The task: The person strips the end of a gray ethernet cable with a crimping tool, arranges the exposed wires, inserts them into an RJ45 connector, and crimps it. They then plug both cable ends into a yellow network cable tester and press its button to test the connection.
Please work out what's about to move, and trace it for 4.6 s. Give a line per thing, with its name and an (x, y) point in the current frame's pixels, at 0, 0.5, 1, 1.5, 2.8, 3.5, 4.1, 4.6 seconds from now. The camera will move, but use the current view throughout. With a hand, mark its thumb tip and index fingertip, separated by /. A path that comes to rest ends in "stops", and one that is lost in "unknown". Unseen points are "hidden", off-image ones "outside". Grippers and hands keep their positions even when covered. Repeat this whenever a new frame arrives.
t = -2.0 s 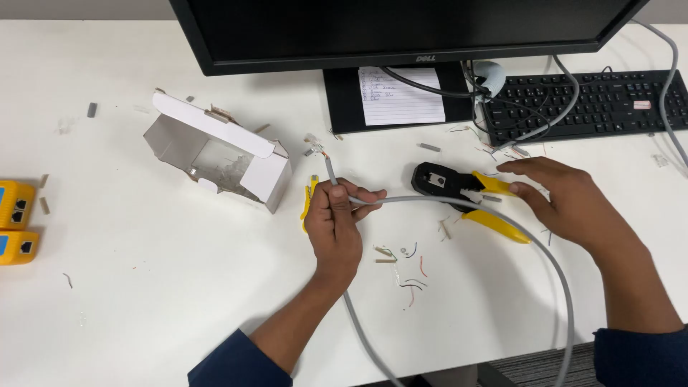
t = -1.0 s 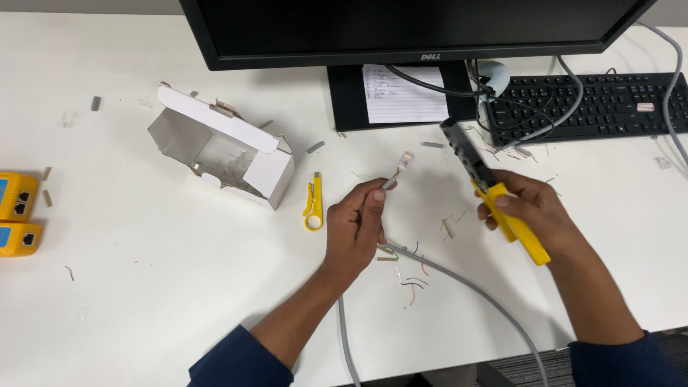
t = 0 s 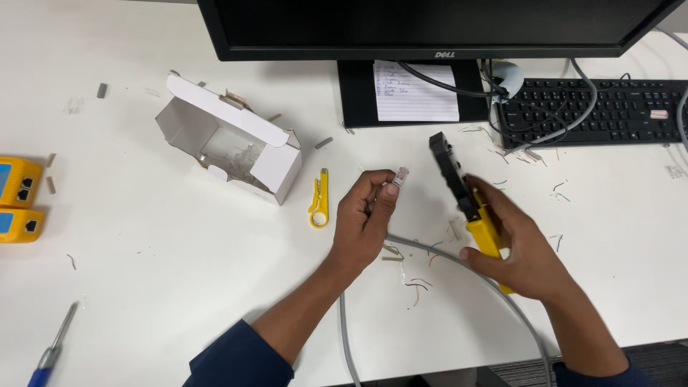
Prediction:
gray ethernet cable: (484, 277) (483, 283) (486, 281) (515, 300) (522, 349) (521, 352) (521, 345) (520, 344)
black and yellow crimping tool: (473, 213) (474, 204) (483, 210) (476, 216) (457, 240) (452, 240) stops
left hand: (394, 186)/(400, 185) (391, 187)/(397, 182) (393, 190)/(390, 186) (405, 201)/(397, 192) stops
right hand: (459, 254)/(468, 181) (469, 233)/(501, 220) (471, 232)/(478, 221) (483, 264)/(471, 208) (459, 302)/(440, 228) (460, 301)/(440, 225) (454, 293)/(443, 219) (453, 297)/(444, 221)

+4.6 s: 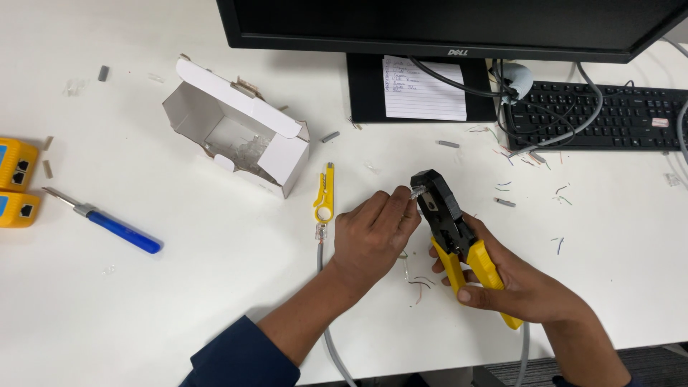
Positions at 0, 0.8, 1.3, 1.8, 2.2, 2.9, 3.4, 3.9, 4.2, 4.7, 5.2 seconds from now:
gray ethernet cable: (526, 346) (521, 351) (525, 345) (525, 342) (523, 341) (524, 341) (524, 342) (527, 351) (529, 348) (442, 190) (321, 344)
black and yellow crimping tool: (455, 236) (457, 238) (457, 239) (455, 239) (455, 240) (455, 240) (451, 239) (459, 244) (462, 234) (481, 207) (473, 208)
left hand: (412, 201)/(405, 190) (415, 205)/(408, 195) (416, 205)/(409, 191) (415, 205)/(409, 191) (414, 206)/(410, 192) (414, 207)/(409, 193) (413, 207)/(407, 193) (413, 204)/(408, 192) (413, 199)/(404, 189) (416, 203)/(390, 161) (310, 238)/(284, 265)
right hand: (455, 296)/(447, 219) (451, 290)/(446, 219) (450, 288)/(446, 214) (445, 283)/(446, 214) (452, 289)/(447, 210) (454, 288)/(445, 213) (458, 299)/(443, 221) (445, 292)/(453, 208) (458, 287)/(464, 206) (453, 240)/(497, 177) (450, 243)/(492, 179)

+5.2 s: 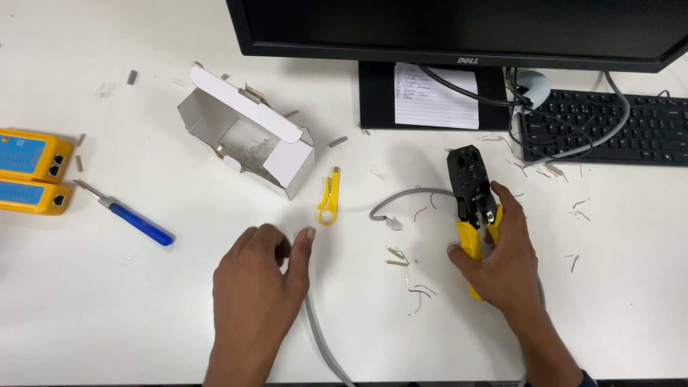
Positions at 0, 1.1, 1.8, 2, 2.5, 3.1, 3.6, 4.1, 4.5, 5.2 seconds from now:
gray ethernet cable: (317, 333) (326, 328) (337, 310) (336, 305) (337, 304) (334, 309) (327, 314) (319, 313) (315, 315) (315, 318)
black and yellow crimping tool: (477, 213) (409, 274) (455, 197) (447, 198) (448, 199) (450, 205) (451, 208) (450, 216) stops
left hand: (312, 232)/(287, 257) (393, 185)/(393, 174) (405, 178)/(405, 163) (404, 169)/(402, 152) (405, 171)/(403, 161) (400, 174)/(399, 157) (396, 179)/(394, 174) (397, 190)/(397, 188) (398, 190)/(398, 190) (397, 190)/(392, 194)
right hand: (453, 247)/(497, 185) (436, 317)/(397, 240) (489, 232)/(436, 188) (477, 238)/(428, 201) (476, 244)/(431, 203) (465, 254)/(439, 191) (481, 236)/(449, 197) (485, 228)/(452, 226) (474, 239)/(448, 228) (471, 248)/(444, 220)

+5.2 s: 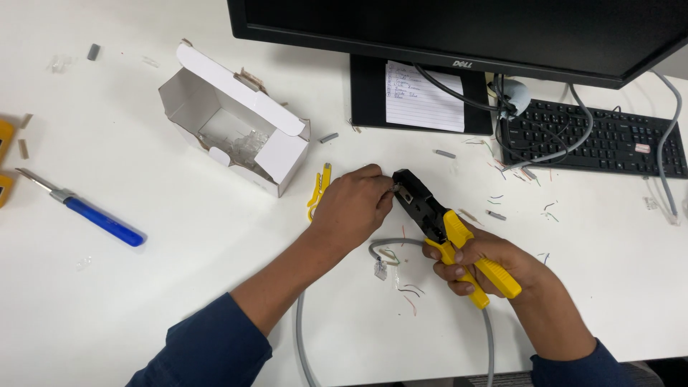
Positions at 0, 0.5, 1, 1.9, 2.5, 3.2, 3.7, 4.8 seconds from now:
black and yellow crimping tool: (436, 224) (436, 224) (436, 223) (435, 222) (435, 222) (465, 207) (446, 196) (437, 189)
left hand: (388, 195)/(382, 199) (390, 193)/(385, 198) (389, 192)/(384, 197) (390, 193)/(384, 198) (390, 192)/(387, 195) (390, 191)/(390, 179) (401, 195)/(398, 182) (398, 189)/(395, 177)
right hand: (462, 257)/(433, 227) (464, 257)/(431, 229) (458, 259)/(430, 223) (457, 263)/(427, 223) (457, 264)/(427, 226) (461, 243)/(456, 191) (436, 243)/(450, 167) (440, 237)/(442, 168)

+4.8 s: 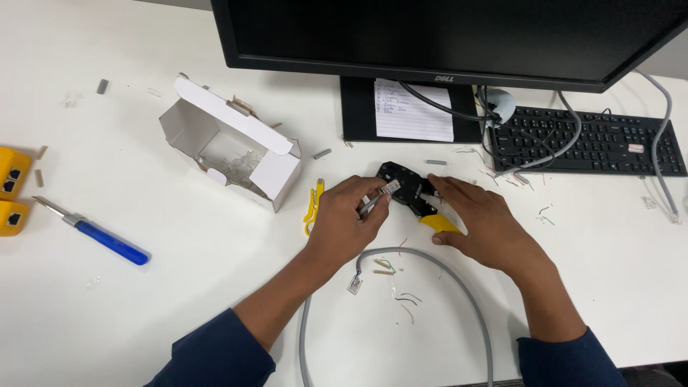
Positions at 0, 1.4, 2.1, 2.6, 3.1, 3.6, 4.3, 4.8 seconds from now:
gray ethernet cable: (302, 335) (311, 321) (311, 312) (305, 316) (305, 317) (308, 317) (310, 319) (310, 324)
black and yellow crimping tool: (424, 196) (428, 177) stops
left hand: (386, 197)/(383, 186) (372, 176)/(384, 173) (389, 202)/(387, 196) (390, 216)/(395, 202) (389, 216)/(395, 207) (386, 208)/(389, 222) (386, 208)/(389, 219) (386, 211)/(391, 195)
right hand: (432, 242)/(431, 175) (407, 191)/(402, 190) (413, 197)/(417, 191) (413, 201)/(408, 191) (407, 203)/(403, 193) (408, 201)/(406, 189) (408, 203)/(406, 191) (407, 200)/(407, 184)

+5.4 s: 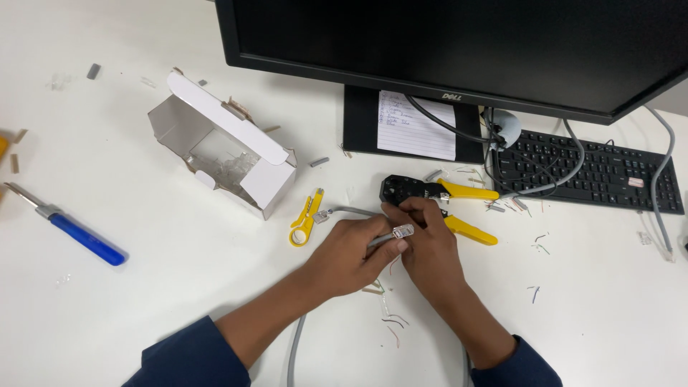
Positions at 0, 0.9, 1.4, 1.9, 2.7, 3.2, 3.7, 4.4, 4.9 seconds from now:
gray ethernet cable: (297, 335) (315, 327) (336, 308) (327, 319) (309, 316) (299, 317) (297, 314) (301, 324) (303, 320)
bunch of wire scraps: (385, 305) (385, 305) (385, 305) (385, 305) (368, 279) (383, 255) (378, 245) (395, 236) (397, 243)
left hand: (403, 245)/(386, 241) (363, 204)/(365, 234) (343, 199)/(368, 230) (326, 177)/(333, 222) (324, 171)/(320, 215) (339, 175)/(323, 217) (340, 177)/(321, 219) (358, 194)/(348, 232) (365, 193)/(373, 213)
right hand: (402, 237)/(387, 206) (416, 217)/(416, 206) (371, 253)/(369, 243) (385, 233)/(385, 228) (398, 304)/(365, 291) (405, 223)/(400, 209) (379, 253)/(371, 241) (395, 243)/(396, 224) (409, 267)/(415, 266)

